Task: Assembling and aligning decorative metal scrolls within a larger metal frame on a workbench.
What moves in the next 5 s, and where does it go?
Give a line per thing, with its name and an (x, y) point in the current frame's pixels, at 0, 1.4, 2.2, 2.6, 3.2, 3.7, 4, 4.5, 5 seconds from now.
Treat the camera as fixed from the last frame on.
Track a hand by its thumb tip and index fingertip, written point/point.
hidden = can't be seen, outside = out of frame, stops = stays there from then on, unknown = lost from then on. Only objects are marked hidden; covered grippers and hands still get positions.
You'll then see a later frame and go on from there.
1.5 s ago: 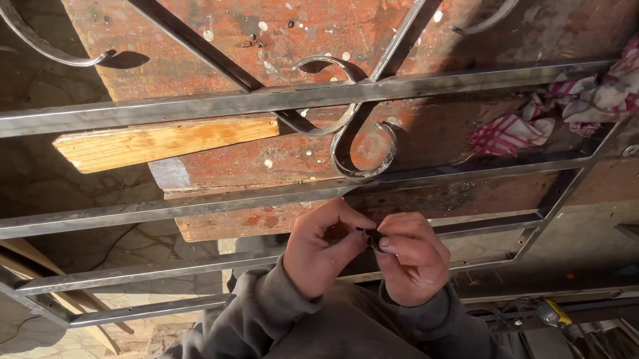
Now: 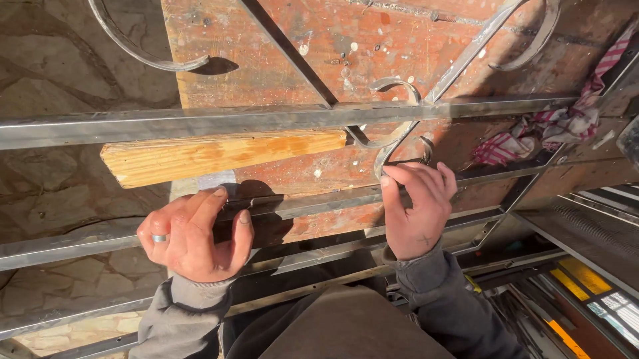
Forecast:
small dark piece of sandpaper: (391, 165) (382, 166) (384, 163) (384, 160) (383, 168) (382, 173) (387, 173) (392, 171) (403, 172)
left hand: (239, 205)/(218, 192) (235, 207)/(215, 193) (233, 208)/(214, 195) (232, 207)/(213, 196) (224, 207)/(211, 195) (222, 208)/(212, 193) (228, 199)/(212, 187) (253, 203)/(225, 185) (247, 218)/(206, 200)
right hand: (386, 179)/(387, 172) (382, 179)/(383, 170) (384, 178)/(385, 171) (383, 174)/(386, 168) (395, 163)/(397, 161) (380, 183)/(385, 175) (385, 187)/(384, 178) (396, 190)/(393, 179) (409, 183)/(403, 177)

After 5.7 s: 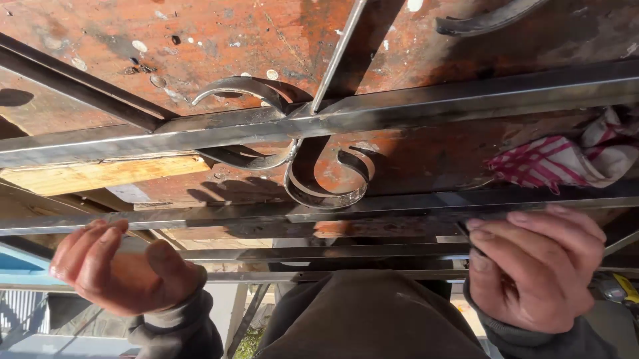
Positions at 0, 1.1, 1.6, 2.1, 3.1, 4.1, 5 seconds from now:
red and white checked rag: (564, 160) (312, 60) (278, 69) (146, 75) (86, 4) stops
small dark piece of sandpaper: (464, 227) (520, 215) (523, 211) (527, 208) (367, 199) hidden hidden
left hand: (168, 238)/(124, 228) (338, 168)/(366, 159) (305, 211)/(328, 195) (194, 267)/(216, 228) (298, 201)/(326, 199) (284, 189)/(305, 174) (279, 195)/(312, 178)
right hand: (460, 246)/(471, 237) (519, 228)/(531, 218) unknown

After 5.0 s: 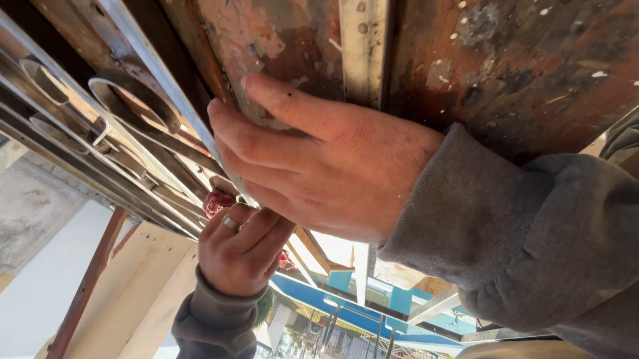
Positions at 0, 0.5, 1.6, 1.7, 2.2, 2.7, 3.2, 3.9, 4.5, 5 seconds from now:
left hand: (281, 236)/(296, 206) (273, 223)/(283, 202) (276, 228)/(287, 205) (278, 225)/(291, 204) (274, 221)/(282, 210) (285, 222)/(296, 209) (284, 221)/(299, 210) (289, 227)/(301, 213) (271, 218)/(285, 199) (287, 225)/(302, 211)
right hand: (292, 164)/(237, 129) (299, 172)/(233, 123) (292, 174)/(234, 123) (295, 166)/(242, 125) (291, 174)/(238, 127) (281, 174)/(240, 127) (298, 171)/(244, 125) (290, 178)/(239, 122) (299, 172)/(254, 118) (290, 163)/(248, 122)

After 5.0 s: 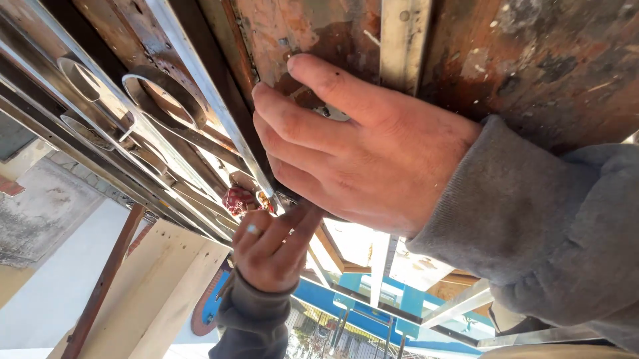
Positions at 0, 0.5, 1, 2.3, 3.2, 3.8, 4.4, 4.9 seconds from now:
left hand: (310, 222)/(326, 208) (318, 234)/(322, 217) (304, 220)/(294, 201) (307, 226)/(322, 207) (305, 214)/(310, 197) (321, 228)/(331, 206) (297, 212)/(302, 191) (289, 217)/(300, 192)
right hand: (319, 159)/(281, 118) (308, 171)/(257, 130) (317, 177)/(266, 129) (305, 178)/(288, 125) (317, 175)/(267, 121) (322, 173)/(280, 120) (315, 169)/(274, 116) (301, 162)/(281, 117)

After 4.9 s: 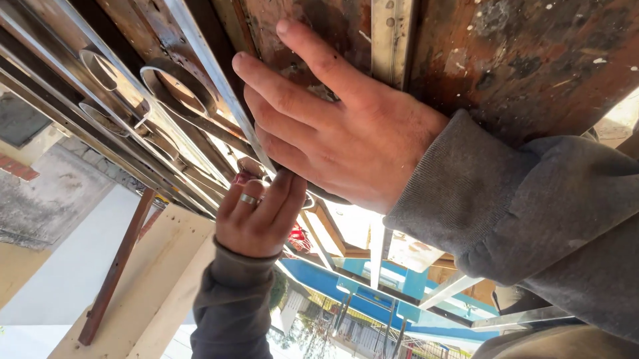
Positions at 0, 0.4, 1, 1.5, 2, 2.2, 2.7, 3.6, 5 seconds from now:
red and white checked rag: (246, 177) (246, 177) (246, 177) (270, 201) (281, 186) (277, 180) (287, 184) (234, 281) (215, 195)
small dark piece of sandpaper: hidden hidden hidden (415, 342) (419, 325) (410, 329) (407, 327) (408, 327) hidden
left hand: (289, 197)/(300, 174) (317, 213)/(323, 196) (440, 343)/(436, 337) (414, 340)/(406, 337) (421, 325)/(414, 322) (412, 328)/(405, 326) (412, 329)/(404, 327) (416, 330)/(406, 330) (319, 236)/(303, 232)
right hand: (299, 144)/(280, 102) (299, 156)/(274, 116) (281, 282)/(241, 278) (251, 251)/(247, 254) (306, 233)/(282, 229) (313, 231)/(292, 223) (360, 248)/(339, 230) (172, 323)/(154, 312) unknown

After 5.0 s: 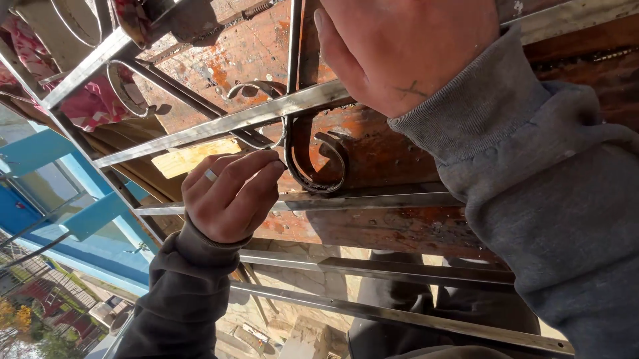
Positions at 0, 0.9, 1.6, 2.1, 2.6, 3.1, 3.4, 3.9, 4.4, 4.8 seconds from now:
left hand: (275, 174)/(279, 165) (285, 161)/(302, 156) (279, 162)/(296, 157) (288, 163)/(305, 154) (293, 170)/(309, 164) (296, 159)/(313, 155) (290, 162)/(313, 154) (284, 167)/(310, 161) (288, 167)/(313, 159) (294, 172)/(311, 160)

